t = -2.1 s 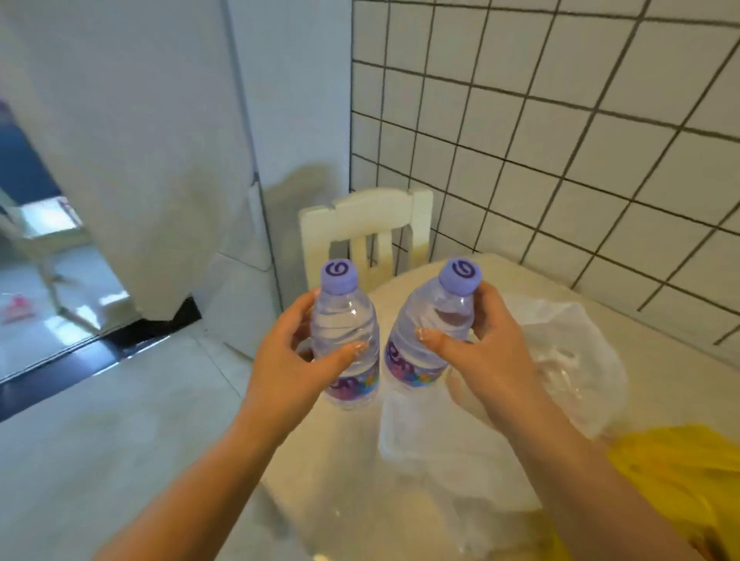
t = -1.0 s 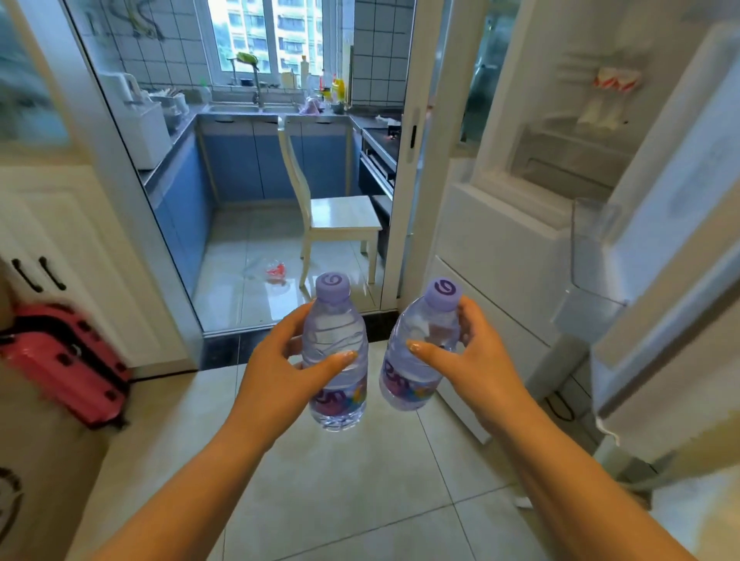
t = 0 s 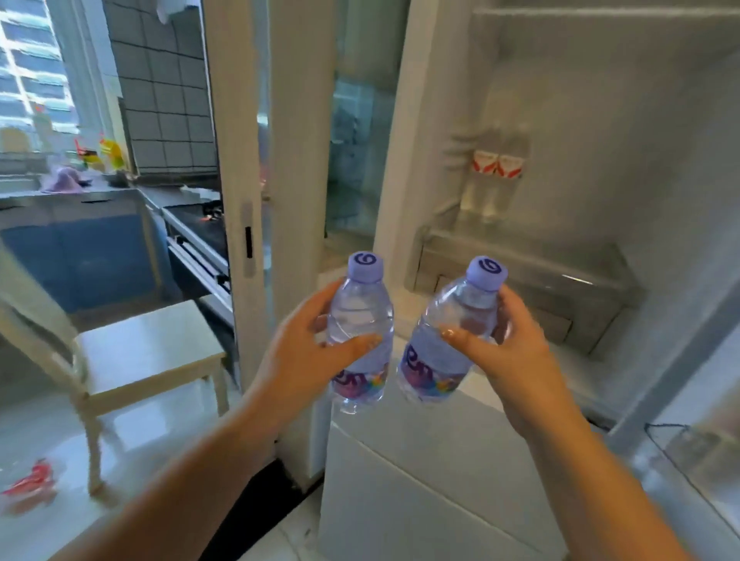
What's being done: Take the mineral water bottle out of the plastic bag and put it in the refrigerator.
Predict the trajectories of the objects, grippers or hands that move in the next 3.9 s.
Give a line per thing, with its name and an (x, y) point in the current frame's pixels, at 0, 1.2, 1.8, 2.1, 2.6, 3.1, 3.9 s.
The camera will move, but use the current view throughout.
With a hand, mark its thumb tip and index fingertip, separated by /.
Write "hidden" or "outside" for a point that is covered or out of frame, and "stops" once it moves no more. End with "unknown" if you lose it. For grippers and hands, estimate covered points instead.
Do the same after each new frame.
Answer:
purple-capped water bottle: (360, 333) (533, 188) (537, 187) (535, 185) (540, 185) (538, 184) (534, 174)
purple-capped water bottle: (451, 331) (569, 191) (570, 193) (569, 196) (570, 194) (567, 189) (564, 182)
left hand: (379, 336)/(359, 285) (547, 181)/(539, 161) (546, 200)/(535, 158) (524, 232)/(533, 168) (530, 227)/(542, 169) (531, 227)/(540, 175) (522, 233)/(541, 195)
right hand: (433, 329)/(462, 280) (566, 178)/(587, 168) (551, 206)/(602, 175) (552, 216)/(599, 182) (551, 209)/(593, 181) (550, 204)/(590, 176) (552, 237)/(576, 197)

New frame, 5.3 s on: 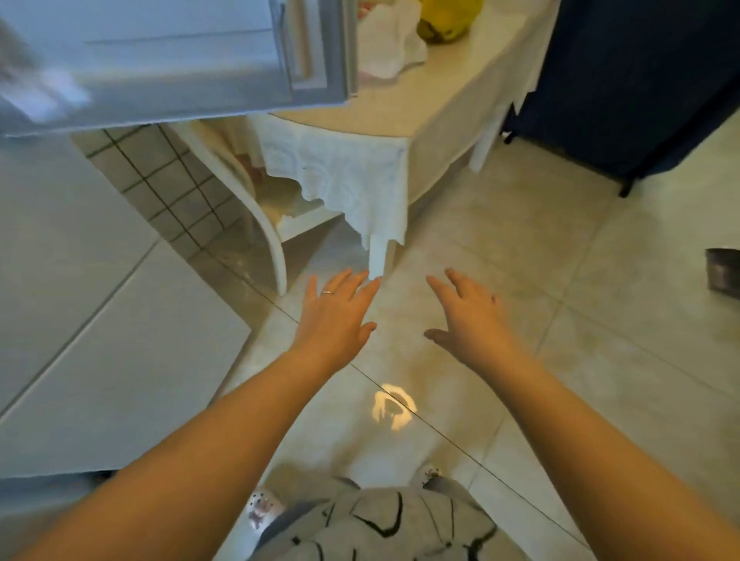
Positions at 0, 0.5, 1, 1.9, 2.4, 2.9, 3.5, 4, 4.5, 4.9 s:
white plastic bag: (387, 37) (387, 37) (387, 37) (387, 37) (387, 37) (358, 60) (357, 62) (358, 59) (357, 51) (358, 45)
left hand: (378, 317)/(377, 268) (453, 238)/(447, 197) (432, 100)/(422, 66) (396, 2)/outside outside (322, 32)/(299, 3) (310, 38)/(294, 11) (322, 38)/(296, 22) (341, 45)/(317, 31) (336, 22)/(308, 5)
right hand: (424, 327)/(432, 269) (502, 254)/(504, 210) (461, 115)/(457, 81) outside outside (322, 22)/(301, 7) (316, 26)/(297, 13) (333, 33)/(311, 20) (351, 46)/(325, 32) (335, 23)/(316, 3)

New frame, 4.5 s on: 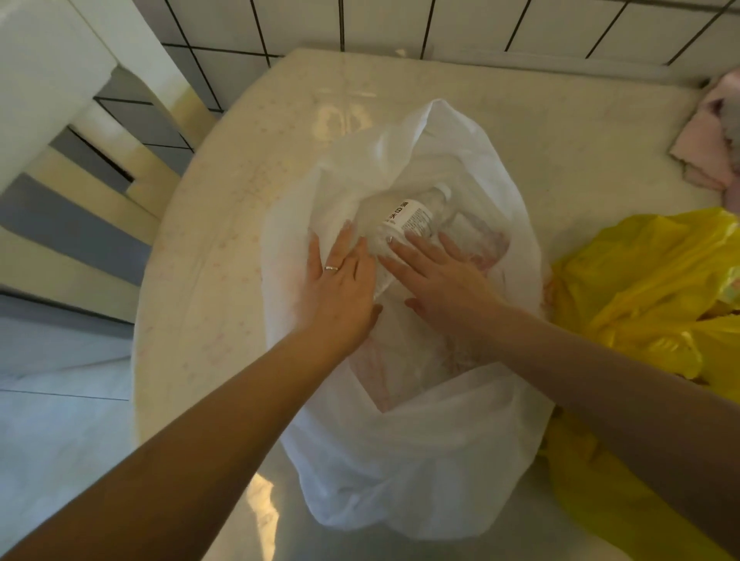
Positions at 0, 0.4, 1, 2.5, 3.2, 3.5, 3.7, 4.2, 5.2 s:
red-label water bottle: (320, 302) (320, 302) (320, 302) (320, 302) (322, 291) (316, 287) (306, 279) (318, 300) (296, 305)
white-label water bottle: (407, 220) (419, 227) (409, 221) (385, 217) (385, 217) (385, 217) (385, 217) (385, 217) (421, 216)
white plastic bag: (405, 330) (407, 329) (407, 329) (408, 327) (404, 324) (406, 324) (398, 328) (410, 361) (410, 361)
left hand: (379, 304)/(366, 246) (417, 262)/(400, 194) (420, 252)/(389, 179) (337, 344)/(308, 261) (285, 276)/(277, 203) (288, 281)/(279, 203) (288, 288)/(276, 202) (327, 335)/(281, 225) (331, 318)/(235, 226)
right hand: (414, 305)/(391, 253) (430, 251)/(436, 191) (417, 229)/(414, 170) (311, 316)/(308, 274) (267, 259)/(307, 236) (255, 259)/(296, 235) (259, 265)/(297, 216) (289, 336)/(325, 255) (386, 235)/(448, 97)

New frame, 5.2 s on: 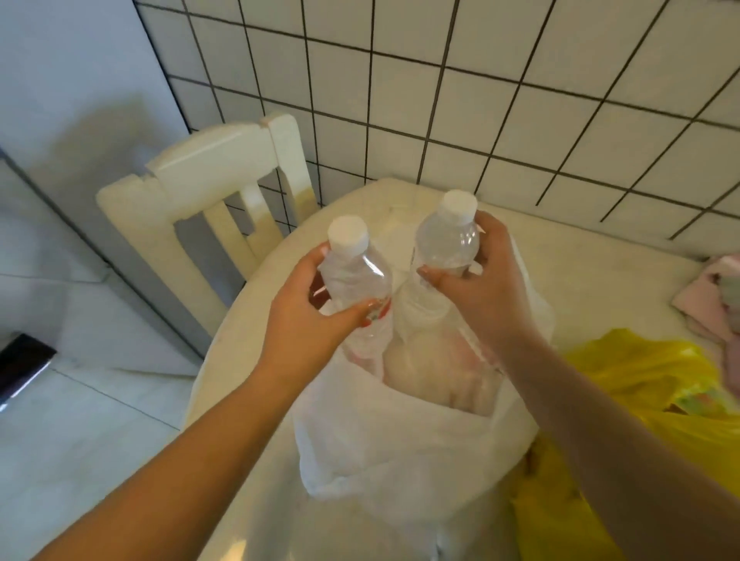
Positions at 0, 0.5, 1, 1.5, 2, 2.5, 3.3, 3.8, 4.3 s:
red-label water bottle: (358, 295) outside hidden hidden hidden outside outside outside outside
white-label water bottle: (439, 264) (99, 336) hidden hidden outside outside outside outside outside
left hand: (377, 304)/(343, 243) outside unknown
right hand: (418, 270)/(464, 210) (105, 358)/(81, 190) unknown

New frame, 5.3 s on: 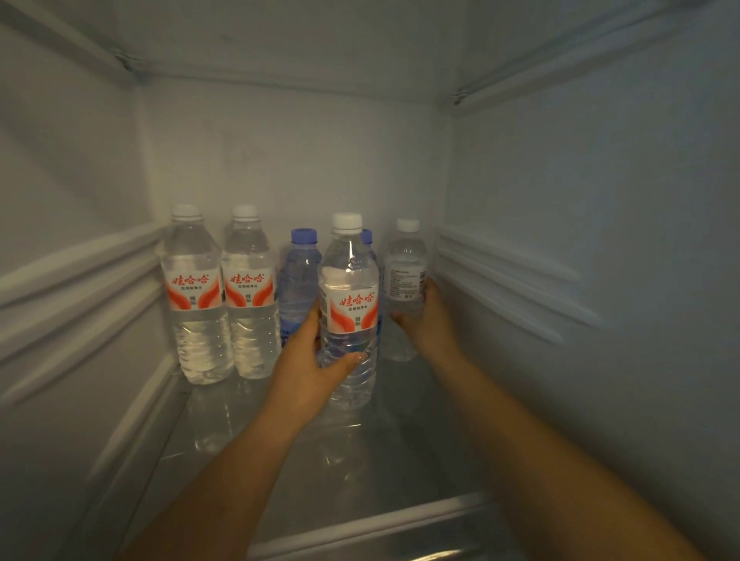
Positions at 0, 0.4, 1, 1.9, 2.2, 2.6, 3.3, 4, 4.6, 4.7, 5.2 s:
red-label water bottle: (348, 310) (348, 313) (251, 338) (173, 314) (167, 315) (122, 334) hidden hidden hidden hidden hidden
left hand: (364, 347)/(337, 292) (363, 349)/(336, 294) (268, 380)/(230, 307) (206, 367)/(153, 307) (216, 381)/(151, 308) (243, 428)/(213, 364) unknown
right hand: (381, 307)/(397, 279) (388, 301)/(425, 265) (240, 359)/(267, 298) (157, 354)/(198, 294) (149, 354)/(198, 291) (289, 389)/(306, 326) unknown

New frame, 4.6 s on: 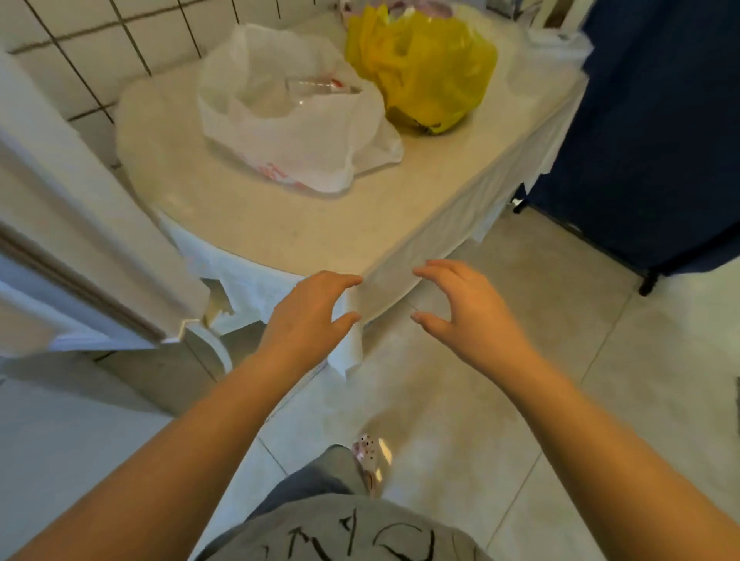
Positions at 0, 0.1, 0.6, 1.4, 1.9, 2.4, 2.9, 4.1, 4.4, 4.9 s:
red-label water bottle: (321, 89) (321, 89) (321, 89) (321, 89) (321, 89) (321, 89) (321, 89) (331, 118) (318, 105) (280, 57)
white plastic bag: (295, 113) (295, 113) (295, 113) (295, 113) (317, 108) (323, 116) (324, 122) (311, 117) (303, 110) (314, 110)
left hand: (359, 311)/(359, 275) (366, 267)/(365, 236) (381, 144)/(367, 128) (364, 92)/(331, 85) (392, 109)/(383, 104) (394, 117)/(371, 113) (414, 154)/(397, 151) (365, 114)/(346, 126) (350, 122)/(335, 131) (292, 53)/(246, 49)
right hand: (411, 314)/(412, 266) (416, 268)/(414, 224) (429, 132)/(413, 107) (361, 76)/(337, 74) (374, 101)/(363, 107) (388, 115)/(382, 117) (415, 138)/(398, 134) (335, 111)/(315, 110) (330, 104)/(304, 90) (293, 77)/(285, 68)

